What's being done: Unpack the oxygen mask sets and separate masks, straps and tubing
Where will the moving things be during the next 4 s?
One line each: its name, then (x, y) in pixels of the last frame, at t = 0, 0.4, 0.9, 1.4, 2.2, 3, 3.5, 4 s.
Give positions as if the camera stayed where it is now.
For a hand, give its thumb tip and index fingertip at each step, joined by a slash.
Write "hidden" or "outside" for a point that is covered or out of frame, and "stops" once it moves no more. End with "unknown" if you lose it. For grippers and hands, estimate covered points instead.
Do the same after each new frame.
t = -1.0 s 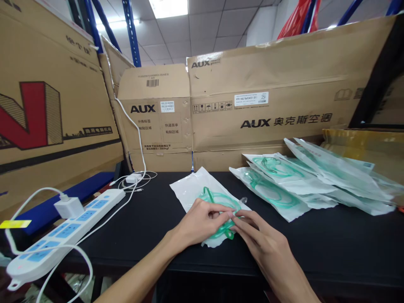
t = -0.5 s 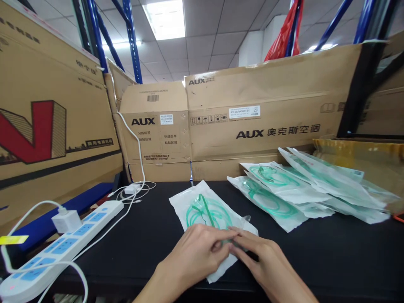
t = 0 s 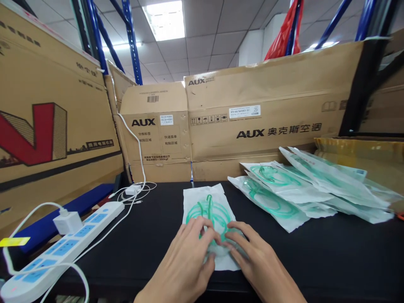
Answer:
white pouch with green oxygen mask set: (208, 221) (211, 220) (212, 221) (217, 217) (218, 206) (271, 155) (281, 170) (275, 172)
left hand: (208, 251)/(222, 245) (196, 229)/(213, 218) (196, 242)/(207, 237) (207, 243)/(215, 239) (214, 197)/(216, 209) (220, 182)/(229, 199) (224, 188)/(229, 202) (227, 193)/(230, 210)
right hand: (231, 240)/(223, 238) (233, 243)/(217, 243) (243, 240)/(230, 241) (235, 254)/(229, 240) (232, 241)/(229, 222) (295, 166)/(285, 164) (289, 180)/(279, 173) (300, 226)/(284, 201)

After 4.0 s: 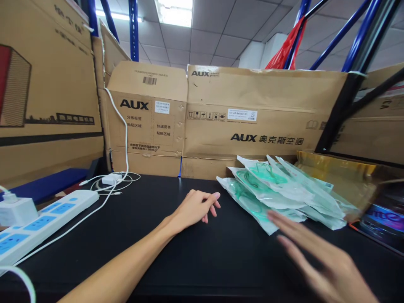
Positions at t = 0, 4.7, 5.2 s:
white and clear plastic pouch: hidden (236, 162) (177, 228)
right hand: (287, 231)/(276, 206) (231, 137)/(239, 141) (182, 280)/(193, 262)

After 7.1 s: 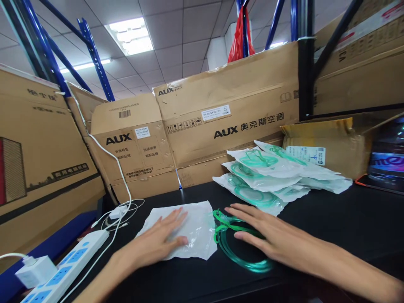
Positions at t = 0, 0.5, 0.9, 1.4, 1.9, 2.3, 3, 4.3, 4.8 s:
white and clear plastic pouch: (180, 230) (175, 213) (195, 195) (192, 195) stops
coiled green tubing: (246, 248) (256, 255) (251, 257) (223, 253) (221, 254) (222, 254) (222, 253) (224, 237) (224, 243)
clear green oxygen mask: (218, 221) (220, 222) (213, 225) (192, 228) (185, 236) (187, 231) (187, 234) (177, 247) (176, 240)
green elastic strap: (225, 225) (230, 227) (223, 230) (203, 232) (201, 241) (203, 241) (205, 251) (203, 247) (204, 239)
left hand: (184, 238)/(184, 211) (200, 215)/(199, 203) (221, 198)/(214, 190) (200, 209)/(199, 216) (198, 227)/(201, 230) (194, 219)/(197, 229) (195, 222)/(194, 232) (202, 218)/(200, 217) (214, 226)/(210, 222)
right hand: (240, 235)/(229, 210) (257, 238)/(239, 225) (247, 243)/(232, 229) (212, 220)/(208, 221) (205, 224)/(205, 224) (199, 227)/(205, 229) (202, 227)/(204, 230) (225, 197)/(225, 194) (241, 226)/(237, 222)

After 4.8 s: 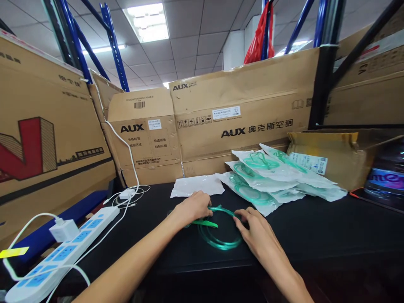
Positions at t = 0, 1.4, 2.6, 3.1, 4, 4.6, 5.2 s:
coiled green tubing: (220, 228) (157, 177) (156, 192) stops
clear green oxygen mask: (184, 222) (184, 222) (184, 222) (179, 219) (198, 215) (205, 218) (198, 219)
green elastic strap: (205, 223) (205, 223) (205, 223) (195, 222) (191, 246) (182, 233) (194, 247)
left hand: (213, 214)/(209, 211) (155, 172)/(152, 170) (176, 195)/(179, 192) (180, 208)/(181, 201) (197, 213)/(199, 213) (179, 213)/(178, 217) (196, 215)/(198, 213)
right hand: (237, 216)/(233, 213) (245, 201)/(239, 200) (206, 199)/(206, 194) (203, 211)/(199, 213) (203, 214)/(206, 210) (205, 211)/(207, 202) (198, 221)/(197, 207)

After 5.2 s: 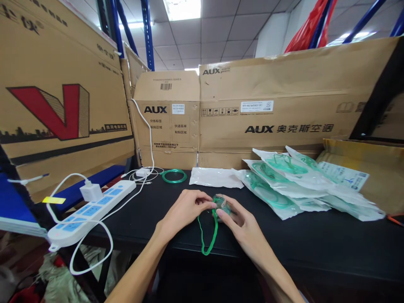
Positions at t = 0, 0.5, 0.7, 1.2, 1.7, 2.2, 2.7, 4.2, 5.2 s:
clear green oxygen mask: (222, 207) (226, 207) (224, 208) (223, 208) (223, 212) (232, 210) (233, 210) (220, 210) (224, 217)
green elastic strap: (208, 232) (195, 222) (196, 225) (190, 227) (194, 234) (190, 228) (159, 201) (149, 206) (149, 206)
left hand: (215, 204)/(215, 203) (204, 202)/(204, 203) (211, 204)/(212, 203) (210, 205)/(211, 208) (214, 206)/(216, 210) (207, 204)/(207, 209) (166, 178)/(168, 178) (214, 206)/(218, 209) (218, 211)/(217, 210)
right hand: (219, 210)/(216, 196) (222, 204)/(222, 196) (219, 207)/(218, 197) (222, 204)/(220, 198) (217, 216)/(215, 203) (226, 207)/(228, 199) (226, 206)/(229, 198) (220, 213)/(216, 199) (223, 211)/(218, 201)

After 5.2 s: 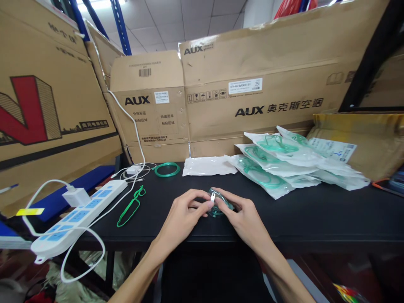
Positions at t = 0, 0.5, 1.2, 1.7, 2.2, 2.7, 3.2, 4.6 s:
clear green oxygen mask: (218, 204) (217, 204) (219, 212) (217, 204) (217, 211) (214, 208) (208, 201) (178, 185)
small metal nose clip: (213, 197) (211, 196) (212, 206) (206, 201) (205, 206) (172, 204) (166, 211) hidden
left hand: (210, 200)/(210, 198) (210, 200)/(212, 202) (213, 215)/(218, 199) (208, 209)/(211, 197) (207, 212)/(210, 199) (174, 206)/(173, 205) (168, 218)/(170, 210) (211, 218)/(217, 216)
right hand: (216, 198)/(211, 189) (214, 200)/(208, 192) (215, 198)/(209, 201) (216, 210)/(214, 199) (214, 210)/(211, 205) (214, 210)/(211, 203) (208, 204)/(204, 194) (318, 161)/(322, 163)

